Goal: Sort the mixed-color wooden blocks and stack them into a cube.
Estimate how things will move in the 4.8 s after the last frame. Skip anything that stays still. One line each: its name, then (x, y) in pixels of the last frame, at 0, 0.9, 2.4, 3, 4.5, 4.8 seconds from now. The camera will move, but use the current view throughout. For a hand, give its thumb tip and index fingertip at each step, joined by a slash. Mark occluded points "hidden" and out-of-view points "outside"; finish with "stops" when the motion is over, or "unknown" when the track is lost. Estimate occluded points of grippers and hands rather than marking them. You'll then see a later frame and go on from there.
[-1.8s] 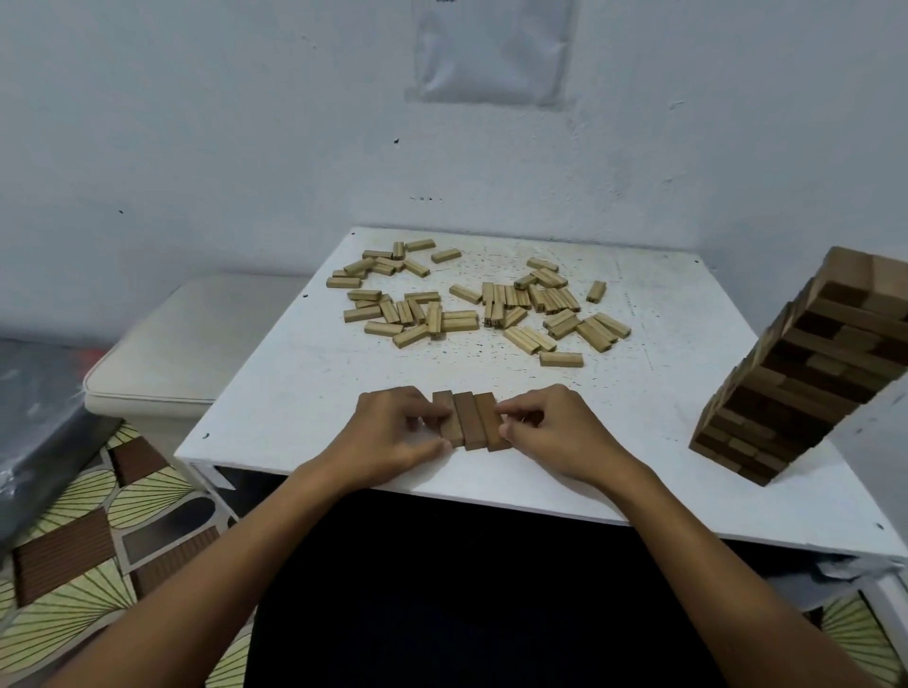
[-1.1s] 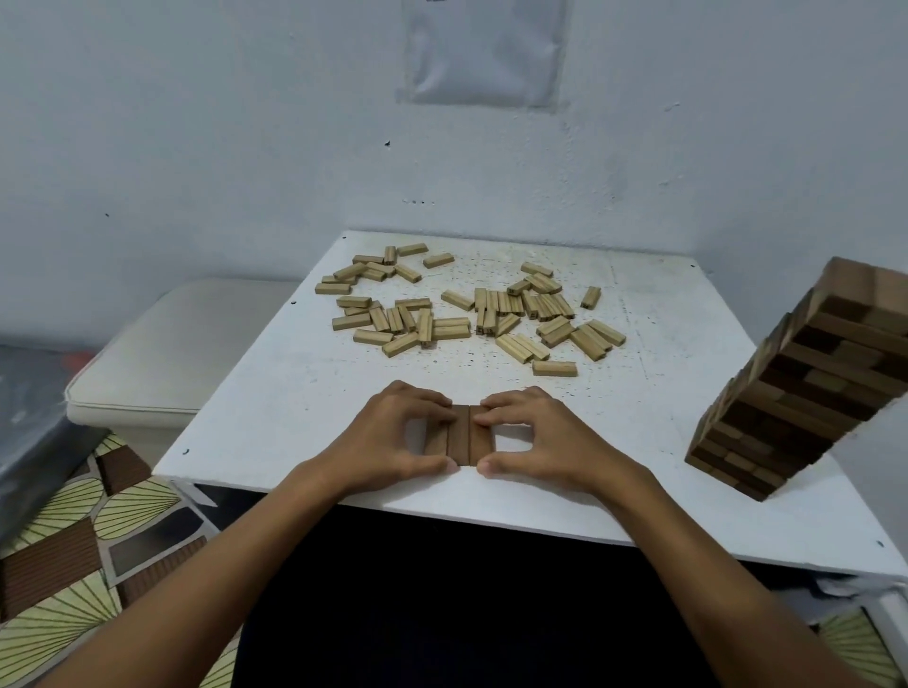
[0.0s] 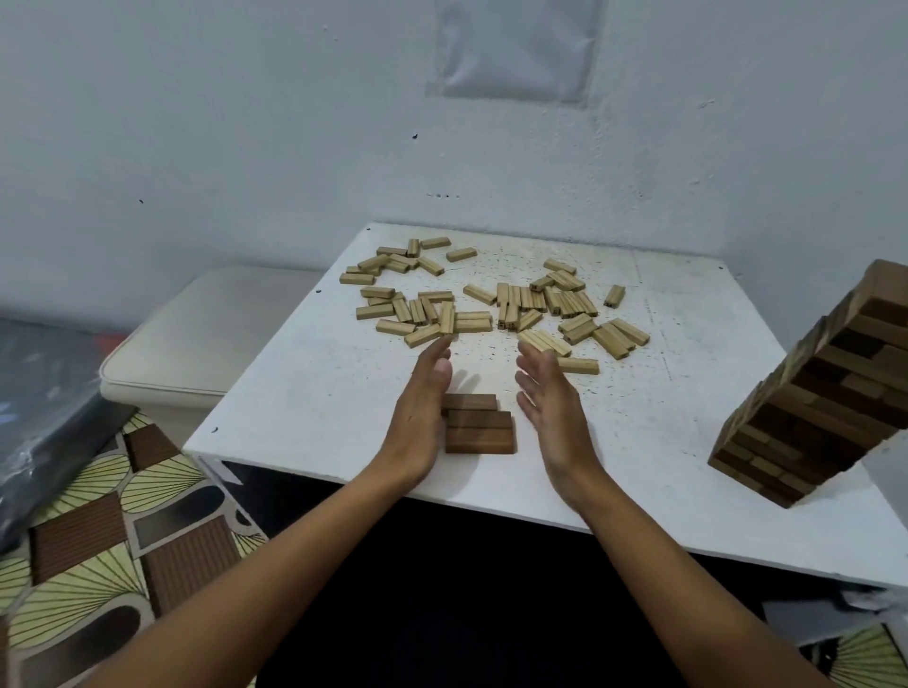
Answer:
row of three dark wooden blocks: (478, 424) (479, 427) (477, 427) (478, 428) (542, 310) (756, 209)
left hand: (448, 354)/(460, 333) (475, 387)/(472, 353) (399, 357)/(427, 334) (445, 370)/(441, 338) (510, 351)/(502, 223) (698, 256)/(696, 100)
right hand: (541, 352)/(514, 337) (484, 374)/(491, 345) (560, 350)/(544, 335) (513, 374)/(527, 339) (561, 368)/(597, 229) (752, 283)/(864, 84)

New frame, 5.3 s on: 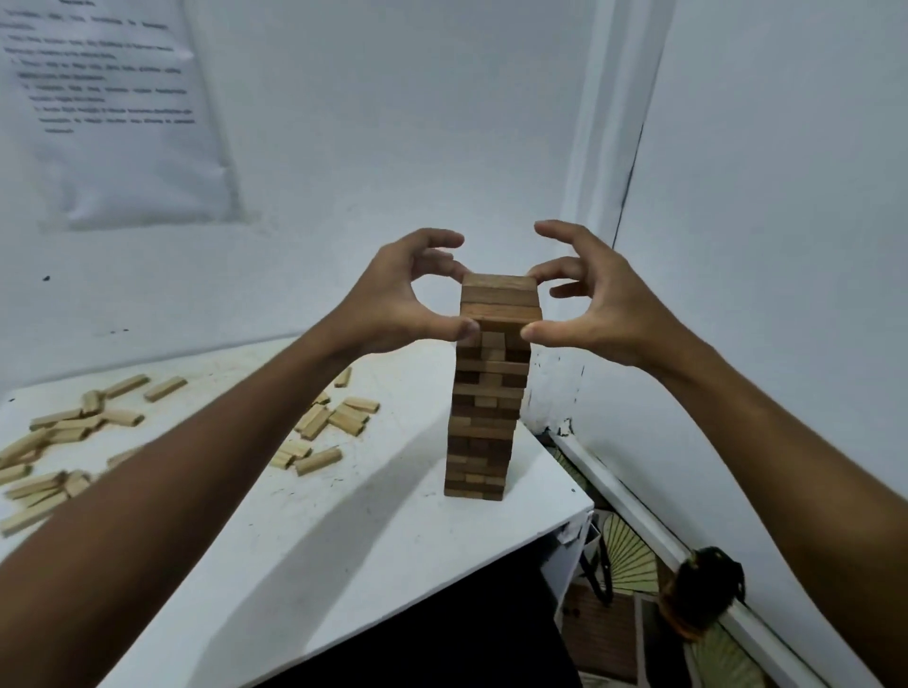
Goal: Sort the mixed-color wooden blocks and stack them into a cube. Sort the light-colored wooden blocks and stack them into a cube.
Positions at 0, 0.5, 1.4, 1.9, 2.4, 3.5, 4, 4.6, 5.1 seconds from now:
row of three dark wooden blocks: (501, 298) (496, 318) (497, 322) (496, 322) hidden hidden hidden hidden (491, 322)
pile of light wooden blocks: (78, 447) (78, 447) (78, 447) (78, 447) (78, 447) (183, 431) (189, 442) (165, 456) (181, 463)
left hand: (479, 329)/(462, 246) (475, 340)/(466, 275) (478, 345)/(472, 280) (475, 343)/(470, 279) (362, 410)/(359, 360) (85, 410)/(69, 415) (154, 396)/(161, 400) (117, 513)/(111, 469) (262, 565)/(269, 519)
right hand: (518, 335)/(529, 228) (516, 345)/(523, 252) (515, 347)/(529, 255) (519, 328)/(530, 247) (432, 357)/(424, 314) (271, 372)/(295, 360) (214, 386)/(231, 379) (227, 494)/(244, 450) (275, 539)/(271, 503)

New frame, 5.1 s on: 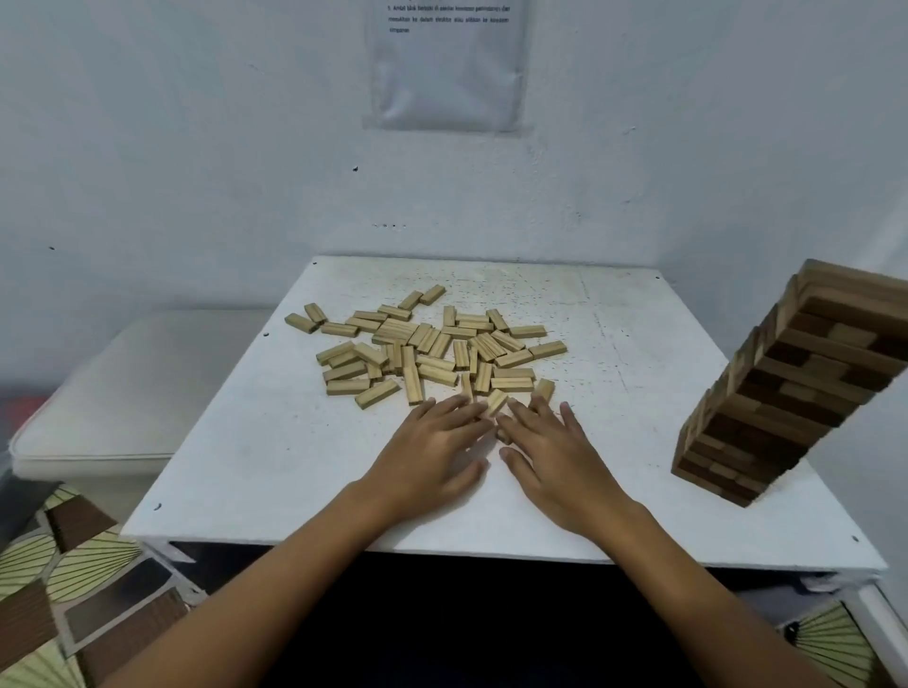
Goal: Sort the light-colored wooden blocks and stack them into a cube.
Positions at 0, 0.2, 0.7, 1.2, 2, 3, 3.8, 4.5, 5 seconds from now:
row of three light wooden blocks: hidden hidden hidden hidden hidden (492, 405) (492, 405) (489, 424) (493, 432)
left hand: (484, 460)/(492, 423) (480, 460)/(484, 450) (451, 502)/(450, 473) (520, 528)/(514, 477) (491, 521)/(493, 485) (512, 529)/(504, 452) (477, 429)/(474, 391) (468, 423)/(473, 424) (472, 439)/(470, 436)
right hand: (505, 443)/(493, 409) (502, 461)/(488, 432) (485, 461)/(487, 418) (543, 471)/(527, 460) (513, 523)/(503, 438) (510, 523)/(499, 428) (508, 437)/(499, 401) (499, 422)/(484, 397) (509, 436)/(503, 399)

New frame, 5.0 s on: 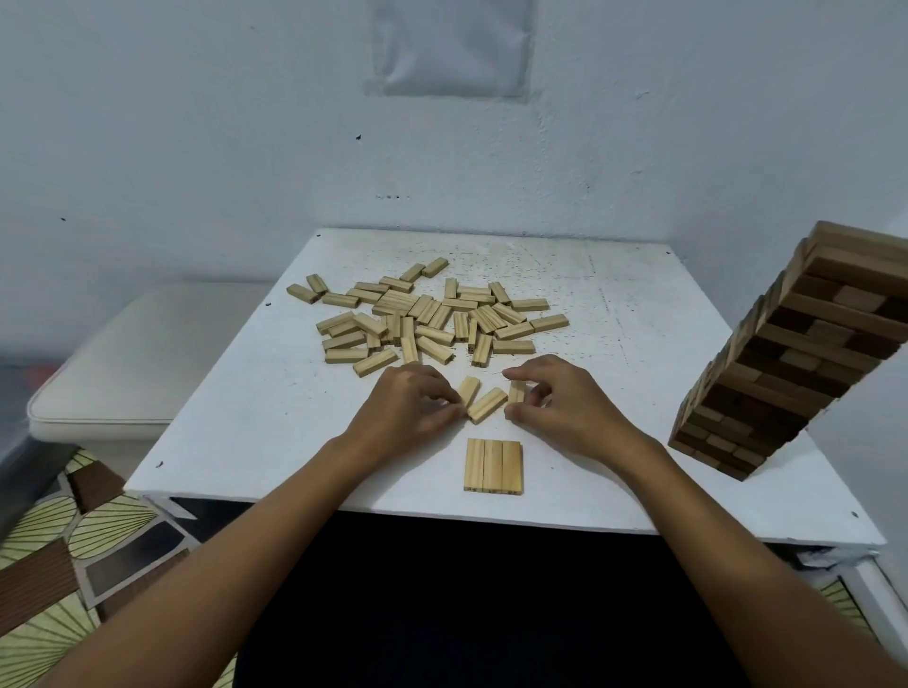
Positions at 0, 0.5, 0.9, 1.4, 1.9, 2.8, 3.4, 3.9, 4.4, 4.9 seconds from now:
row of three light wooden blocks: (494, 467) (494, 467) (494, 467) (494, 467) (494, 467) (481, 467) (471, 468) stops
left hand: (467, 408)/(466, 405) (492, 430)/(484, 385) (496, 425)/(491, 372) (493, 424)/(491, 377) (496, 423)/(488, 376) (496, 501)/(493, 432) (467, 480)/(485, 395) (408, 395)/(429, 367) (417, 419)/(440, 382) (460, 493)/(463, 427)
right hand: (505, 407)/(501, 370) (508, 416)/(498, 364) (499, 421)/(499, 355) (496, 423)/(498, 358) (502, 414)/(499, 372) (492, 491)/(491, 461) (500, 460)/(478, 443) (525, 429)/(526, 364) (516, 414)/(522, 370) (488, 495)/(481, 410)

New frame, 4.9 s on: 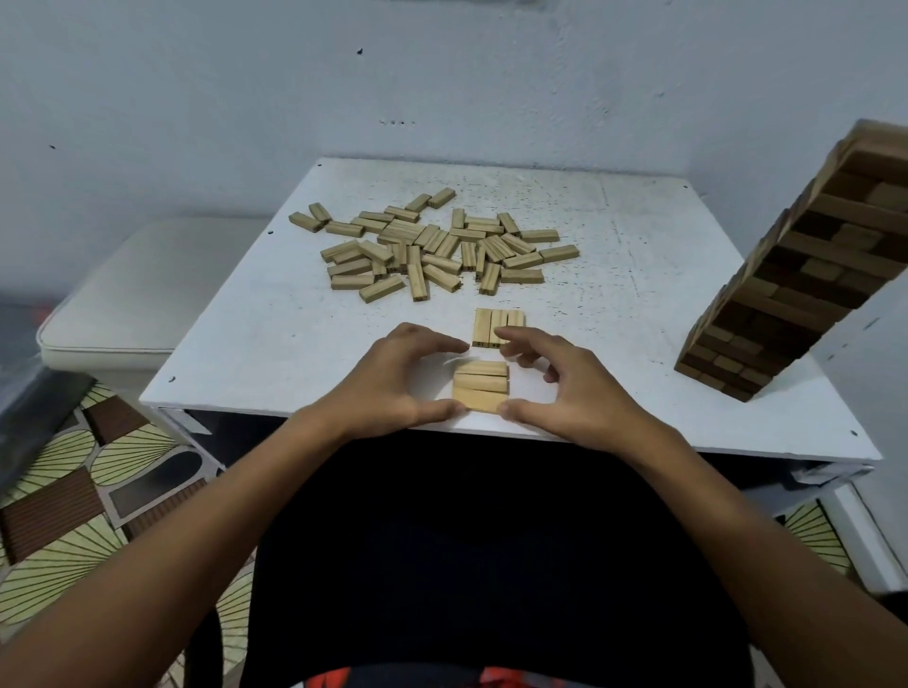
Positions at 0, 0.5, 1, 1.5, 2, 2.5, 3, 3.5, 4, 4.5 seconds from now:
row of three light wooden blocks: (481, 386) (481, 386) (481, 388) (481, 388) (481, 386) (481, 386) (481, 386) (480, 385) (480, 385) (496, 319)
left hand: (467, 407)/(471, 348) (473, 407)/(472, 358) (405, 311)/(439, 287) (427, 325)/(445, 296) (480, 339)/(484, 289) (492, 349)/(495, 290) (494, 348)/(493, 292) (471, 406)/(473, 338) (469, 407)/(472, 341) (484, 341)/(481, 277)
right hand: (494, 410)/(490, 329) (494, 412)/(490, 329) (554, 337)/(553, 283) (528, 338)/(534, 287) (527, 330)/(531, 279) (514, 351)/(517, 285) (514, 350)/(516, 283) (498, 403)/(491, 336) (493, 408)/(486, 328) (510, 342)/(506, 271)

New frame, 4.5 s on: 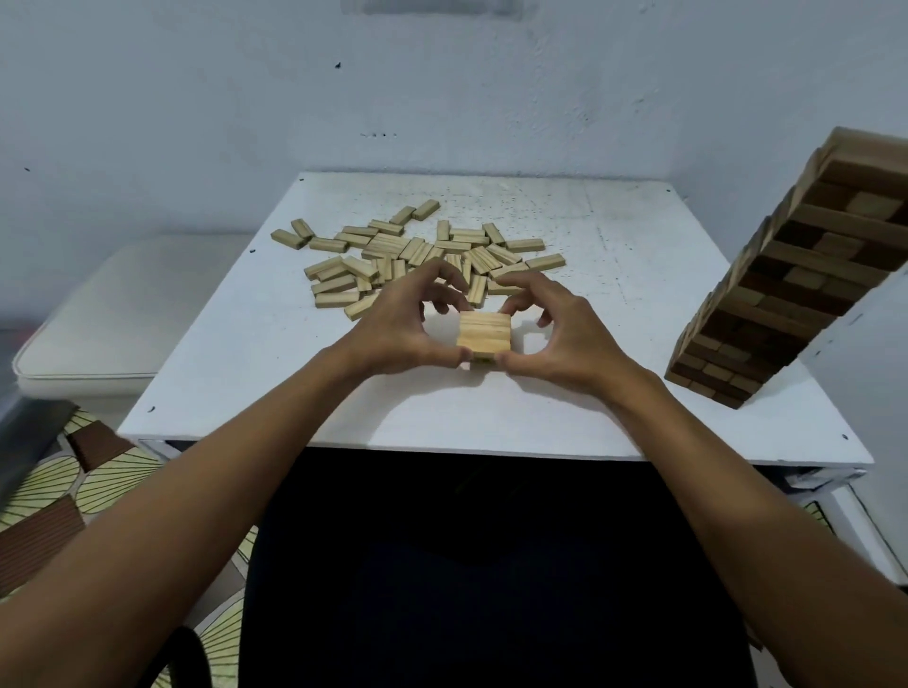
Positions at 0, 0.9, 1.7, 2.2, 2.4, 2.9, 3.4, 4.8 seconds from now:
pair of light wooden blocks: hidden hidden hidden (404, 300) (408, 303) (409, 302) (409, 304) (379, 398)
light wooden block: (477, 289) (477, 289) (477, 289) (481, 290) (481, 288) (480, 284) (481, 289) (429, 398)
left hand: (471, 358)/(466, 293) (479, 349)/(470, 290) (427, 314)/(425, 291) (394, 310)/(418, 283) (397, 313)/(416, 286) (406, 318)/(416, 286) (404, 319)/(417, 284) (378, 419)/(388, 377)
right hand: (498, 358)/(491, 285) (496, 346)/(495, 280) (467, 305)/(475, 267) (477, 312)/(477, 272) (476, 308)/(476, 265) (467, 306)/(453, 264) (468, 306)/(456, 275) (410, 431)/(398, 379)

